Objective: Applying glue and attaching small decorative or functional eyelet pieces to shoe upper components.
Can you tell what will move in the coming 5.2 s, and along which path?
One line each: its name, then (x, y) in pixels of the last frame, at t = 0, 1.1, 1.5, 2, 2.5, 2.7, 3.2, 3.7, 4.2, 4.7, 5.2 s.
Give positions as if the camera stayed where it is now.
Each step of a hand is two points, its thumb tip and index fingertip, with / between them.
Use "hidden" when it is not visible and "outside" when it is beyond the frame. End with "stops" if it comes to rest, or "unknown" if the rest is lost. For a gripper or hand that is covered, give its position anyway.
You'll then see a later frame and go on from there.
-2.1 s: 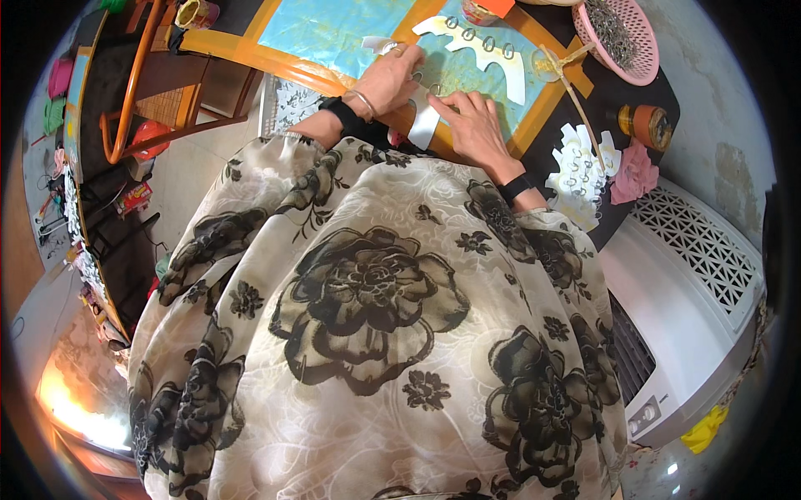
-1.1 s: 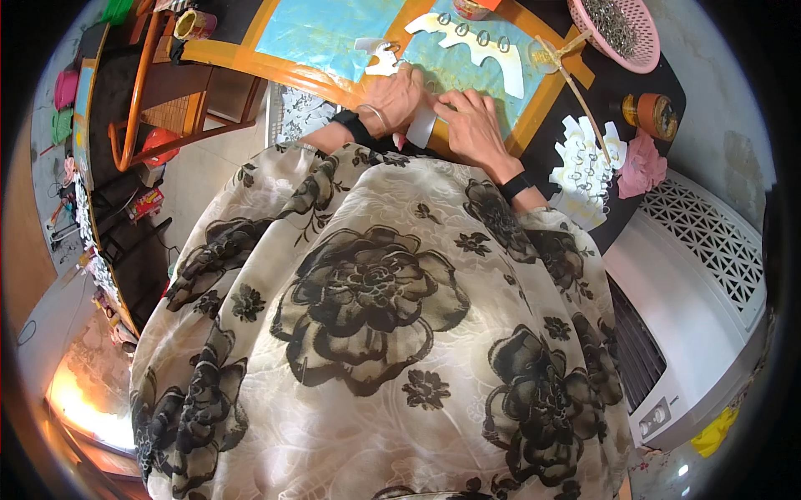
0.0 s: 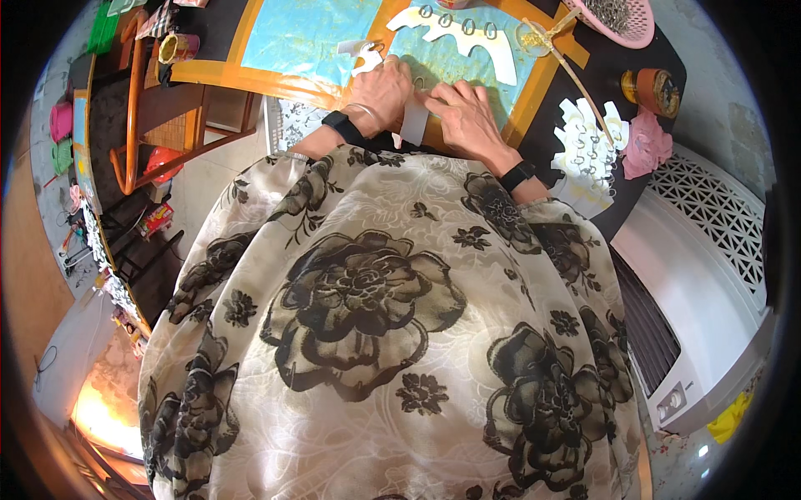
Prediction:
left hand: (399, 88)/(394, 77) (410, 96)/(417, 82) (408, 96)/(419, 80) (419, 97)/(419, 83) (412, 92)/(415, 86) (409, 96)/(413, 91) (405, 111)/(413, 98) (405, 130)/(416, 102) (396, 137)/(418, 103) stops
right hand: (444, 115)/(423, 101) (445, 104)/(430, 89) (432, 99)/(432, 95) (429, 92)/(434, 90) (429, 98)/(432, 98) (429, 100)/(431, 101) (432, 108)/(434, 108) (438, 122)/(430, 102) stops

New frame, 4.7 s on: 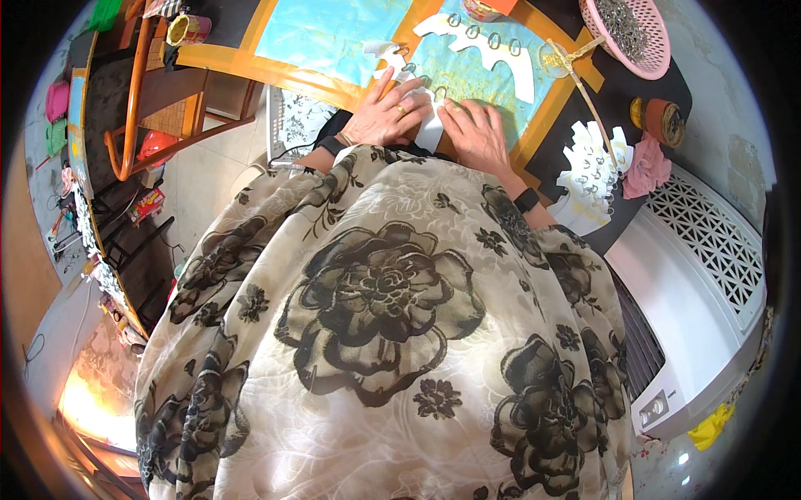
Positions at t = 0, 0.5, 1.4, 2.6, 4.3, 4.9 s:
white shoe piece with metal eyelets: (425, 97) (423, 96) (391, 106) (388, 107) (380, 105) (394, 106)
left hand: (406, 142)/(431, 109) (407, 140)/(431, 108) (413, 146)/(435, 105) (410, 136)/(434, 107) (409, 85)/(393, 63) (425, 105)/(406, 51)
right hand: (453, 131)/(444, 108) (452, 130)/(444, 108) (459, 105)/(454, 87) (433, 93)/(435, 91) (424, 100)/(424, 101) (419, 64)/(415, 79)

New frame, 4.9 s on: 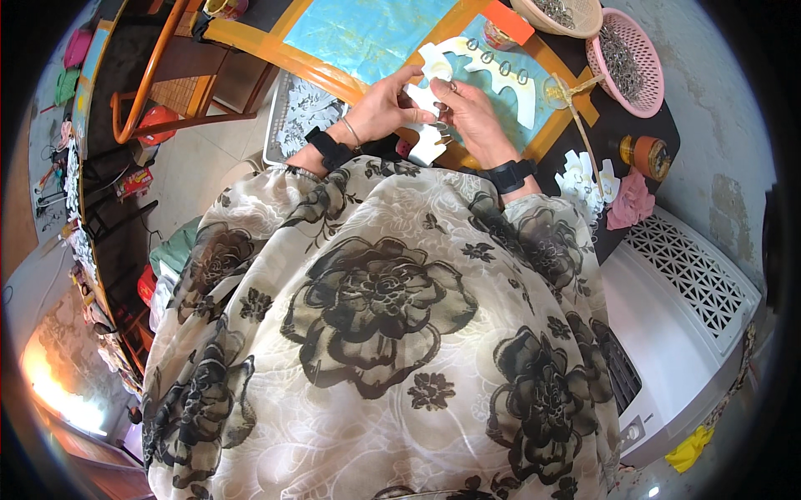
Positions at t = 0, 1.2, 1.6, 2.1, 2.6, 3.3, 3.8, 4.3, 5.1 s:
white shoe piece with metal eyelets: (424, 100) (414, 102) (414, 102) (430, 95) (569, 186) (572, 202) (584, 189) stops
left hand: (433, 118)/(423, 66) (417, 94)/(412, 70) (409, 82)/(410, 73) (387, 57)/(411, 65) (295, 477)/(223, 359) (275, 314)/(231, 287) (362, 427)/(279, 343) (231, 408)/(257, 353) outside
right hand: (434, 78)/(426, 93) (437, 83)/(427, 109) (423, 86)/(422, 105) (438, 88)/(434, 97) (576, 193)/(572, 190) (587, 218)/(589, 223) (539, 132)/(544, 130) (510, 98)/(515, 95) (437, 58)/(443, 54)

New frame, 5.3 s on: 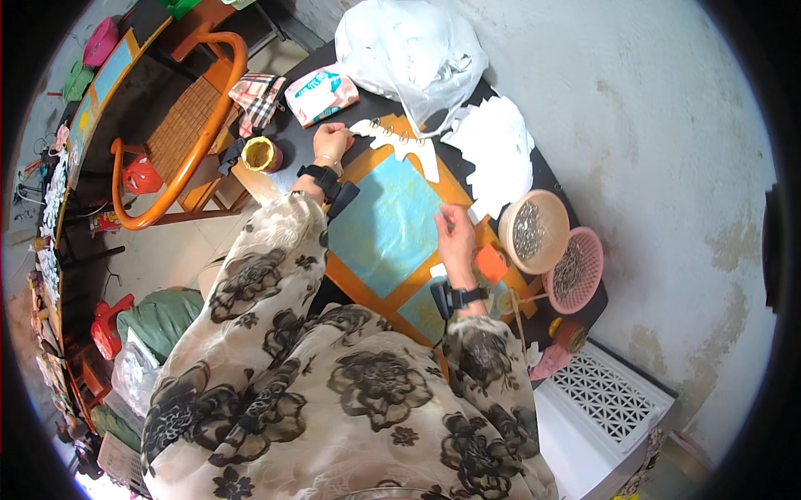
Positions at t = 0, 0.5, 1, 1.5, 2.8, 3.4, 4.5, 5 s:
white shoe piece with metal eyelets: (398, 141) (397, 145) (404, 217) (430, 318) (426, 311) stops
left hand: (348, 130)/(343, 127) (354, 143)/(351, 137) (352, 191)/(354, 187) (393, 277)/(394, 274) (416, 291)/(414, 278) (419, 282)/(417, 265) stops
right hand: (436, 218)/(443, 209) (432, 180)/(437, 175) (447, 253)/(450, 248) (441, 350)/(444, 346) (422, 285)/(425, 284) stops

